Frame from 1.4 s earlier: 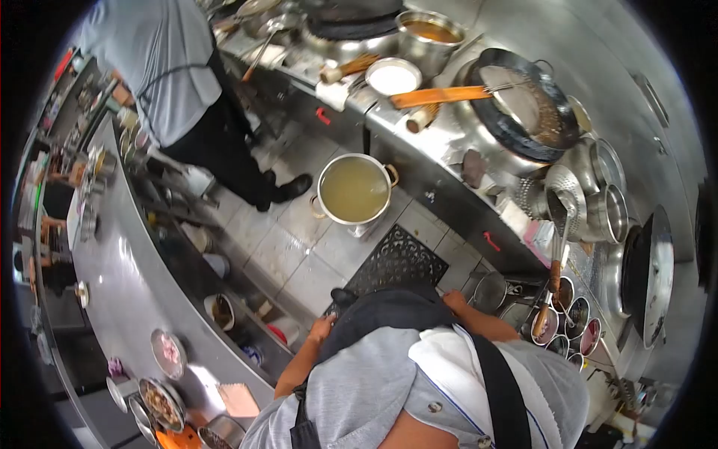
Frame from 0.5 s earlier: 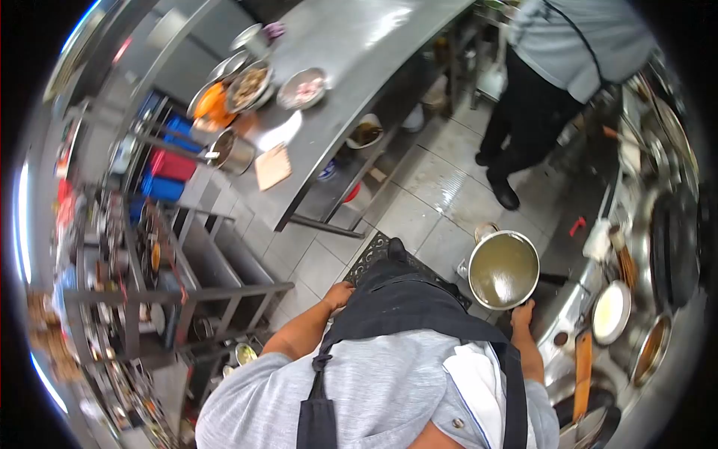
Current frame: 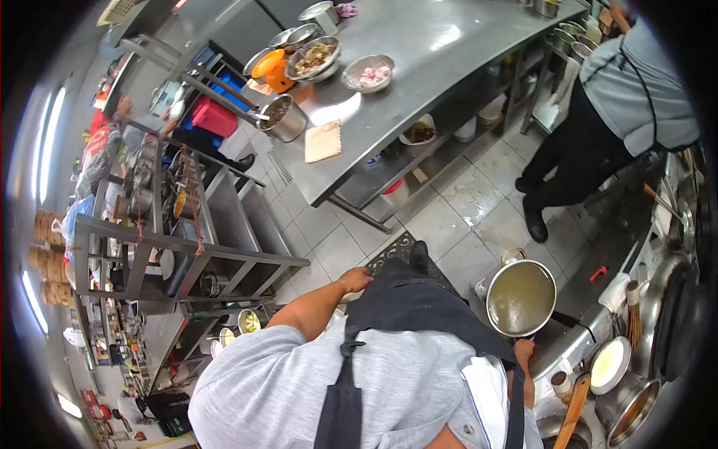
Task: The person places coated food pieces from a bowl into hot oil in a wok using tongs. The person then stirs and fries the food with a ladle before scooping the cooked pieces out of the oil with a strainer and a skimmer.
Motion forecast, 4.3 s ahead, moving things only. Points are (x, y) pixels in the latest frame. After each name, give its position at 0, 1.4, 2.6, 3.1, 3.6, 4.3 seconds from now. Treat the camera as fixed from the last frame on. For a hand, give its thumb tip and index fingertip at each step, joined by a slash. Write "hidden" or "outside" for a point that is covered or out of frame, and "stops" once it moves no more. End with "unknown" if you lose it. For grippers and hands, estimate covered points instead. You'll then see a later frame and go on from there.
steel bowl with white flour coating: (368, 74) (371, 75) (476, 197) (457, 308) (518, 329) (525, 342)
metal tongs with black grips: hidden (443, 120) (471, 299) (426, 407) (479, 410) outside
left hand: (374, 281)/(369, 278) (357, 86)/(361, 87) (433, 185)/(441, 183) (416, 283)/(408, 281) (482, 302)/(476, 300) (506, 310)/(515, 313)
right hand: (524, 340)/(526, 342) (426, 156)/(434, 149) (435, 325)/(448, 321) (388, 429)/(419, 445) (441, 439)/(463, 448) outside

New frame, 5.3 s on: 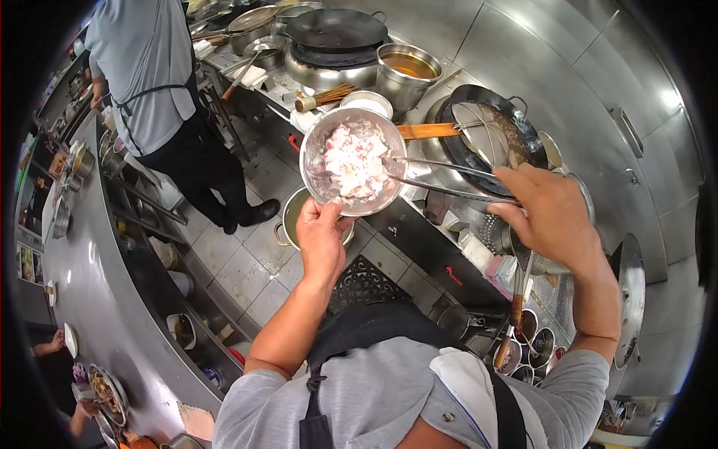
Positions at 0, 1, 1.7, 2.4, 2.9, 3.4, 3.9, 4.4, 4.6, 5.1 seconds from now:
steel bowl with white flour coating: (353, 162) (432, 191) (397, 143) (438, 152) (447, 169) (399, 148) (415, 149) (446, 170) (437, 163) (389, 136)
metal tongs with black grips: (451, 180) (544, 139) (484, 144) (566, 107) (531, 133) (494, 120) (519, 111) (548, 154) (563, 128) (471, 122)
left hand: (334, 197)/(333, 203) (413, 221)/(410, 207) (382, 184)/(378, 192) (417, 178)/(417, 172) (427, 196)/(427, 189) (384, 188)/(384, 189) (397, 183)/(395, 179) (426, 199)/(423, 192) (417, 193)/(416, 192) (375, 183)/(374, 191)
right hand: (501, 206)/(508, 177) (554, 152)/(561, 149) (524, 171)/(530, 148) (588, 135)/(593, 120) (541, 136)/(548, 136) (523, 137)/(524, 118) (545, 142)/(548, 123) (554, 164)/(563, 166) (567, 144)/(576, 144) (510, 152)/(511, 121)

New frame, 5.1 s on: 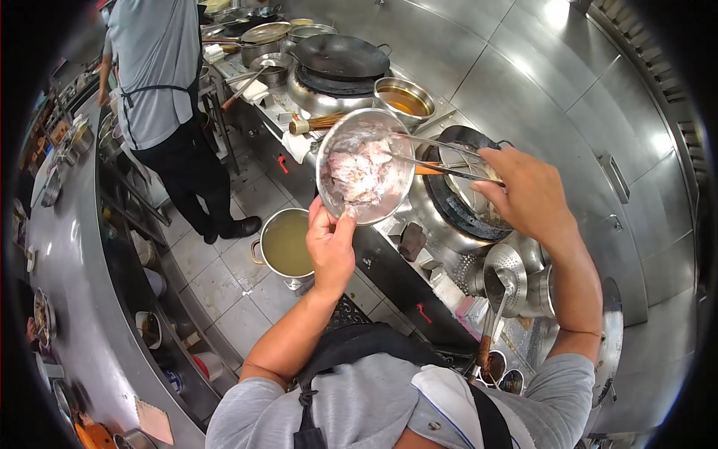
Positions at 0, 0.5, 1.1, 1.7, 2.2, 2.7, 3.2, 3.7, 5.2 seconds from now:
steel bowl with white flour coating: (366, 166) (409, 182) (438, 208) (372, 169) (377, 158) (438, 189) (429, 198) (417, 172) (356, 206)
metal tongs with black grips: (445, 158) (510, 166) (524, 163) (489, 159) (463, 177) (535, 167) (534, 194) (479, 194) (522, 205)
left hand: (347, 210)/(345, 218) (389, 209)/(386, 213) (416, 231)/(416, 226) (356, 205)/(355, 214) (356, 191)/(354, 204) (415, 208)/(416, 206) (403, 218)/(405, 215) (388, 200)/(382, 214) (327, 233)/(330, 228)
right hand: (482, 189)/(486, 159) (538, 193)/(543, 172) (533, 177)/(538, 174) (521, 186)/(527, 163) (503, 200)/(508, 176) (555, 195)/(559, 186) (541, 202)/(549, 202) (511, 220)/(519, 197) (522, 233)/(534, 224)

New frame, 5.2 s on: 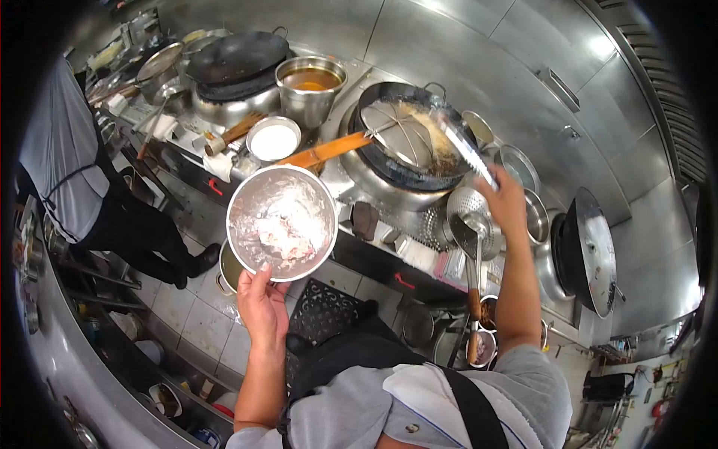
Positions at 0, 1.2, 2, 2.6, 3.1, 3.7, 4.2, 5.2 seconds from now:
steel bowl with white flour coating: (282, 222) (251, 305) (234, 207) (235, 218) (261, 221) (256, 230) (256, 240) (294, 217)
metal tongs with black grips: (467, 152) (354, 297) (293, 234) (280, 167) (306, 200) (316, 206) (302, 202) (370, 211)
left hand: (263, 264)/(265, 256) (250, 347)/(251, 347) (227, 250)/(228, 257) (227, 250)/(228, 256) (250, 252)/(250, 259) (247, 261)/(247, 269) (246, 271)/(247, 280) (275, 252)/(276, 262)
right hand: (474, 183)/(486, 168) (372, 307)/(377, 302) (358, 244)/(350, 214) (332, 190)/(328, 154) (342, 215)/(343, 186) (353, 230)/(349, 201) (345, 228)/(348, 192) (428, 225)/(427, 195)

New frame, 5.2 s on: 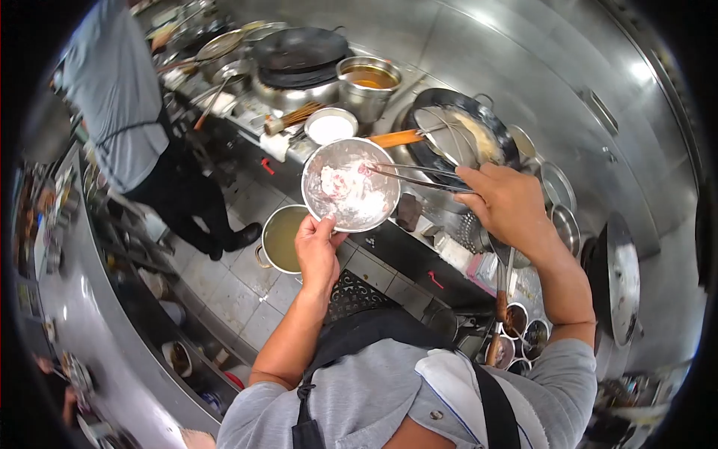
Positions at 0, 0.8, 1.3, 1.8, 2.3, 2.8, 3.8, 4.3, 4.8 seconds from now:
steel bowl with white flour coating: (351, 185) (414, 189) (391, 199) (353, 192) (297, 194) (268, 220) (315, 226) (353, 183) (330, 169)
metal tongs with black grips: (423, 177) (547, 126) (523, 153) (530, 135) (328, 173) (302, 200) (429, 124) (483, 101) (476, 58)
left hand: (329, 214)/(328, 223) (390, 210)/(388, 211) (371, 226)/(371, 227) (326, 220)/(327, 219) (275, 227)/(273, 243) (254, 246)/(253, 256) (289, 250)/(290, 254) (329, 211)/(331, 214) (311, 200)/(310, 196)
right hand: (470, 195)/(470, 170) (562, 142)/(566, 135) (534, 163)/(539, 161) (542, 158)/(552, 152) (377, 196)/(376, 165) (340, 218)/(339, 190) (460, 150)/(466, 128) (494, 109)/(500, 105) (492, 76)/(500, 70)

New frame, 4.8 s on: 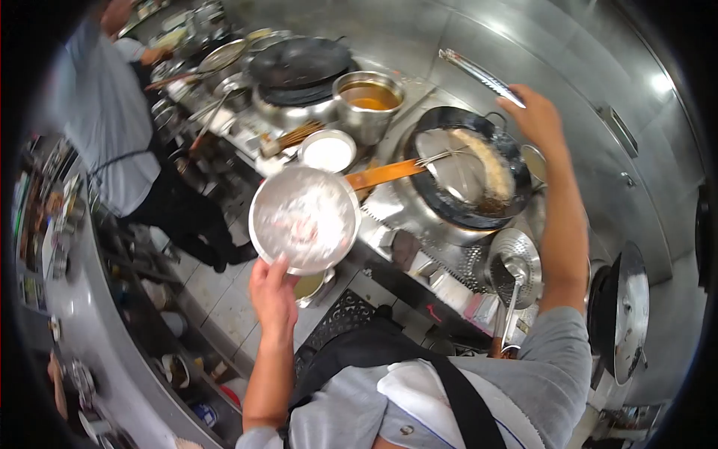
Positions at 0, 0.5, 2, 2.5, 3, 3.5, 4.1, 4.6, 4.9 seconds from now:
steel bowl with white flour coating: (304, 220) (341, 202) (304, 273) (233, 327) (232, 363) (187, 384) (82, 374) stops
metal tongs with black grips: (482, 77) (383, 235) (453, 257) (346, 294) hidden hidden hidden hidden hidden
left hand: (281, 256)/(282, 250) (302, 246)/(298, 263) (274, 302)/(273, 307) (219, 360)/(219, 361) (230, 399)/(229, 395) (195, 414)/(194, 412) (274, 347)/(266, 338) (171, 369)/(161, 362) (170, 374)/(163, 369)
right hand: (501, 102)/(511, 93) (428, 267)/(435, 229) (454, 303)/(475, 278) (355, 316)/(366, 304) (326, 271)/(347, 255) (344, 323)/(350, 310) (347, 344)/(353, 336) (342, 352)/(347, 345) (332, 359)/(336, 353)

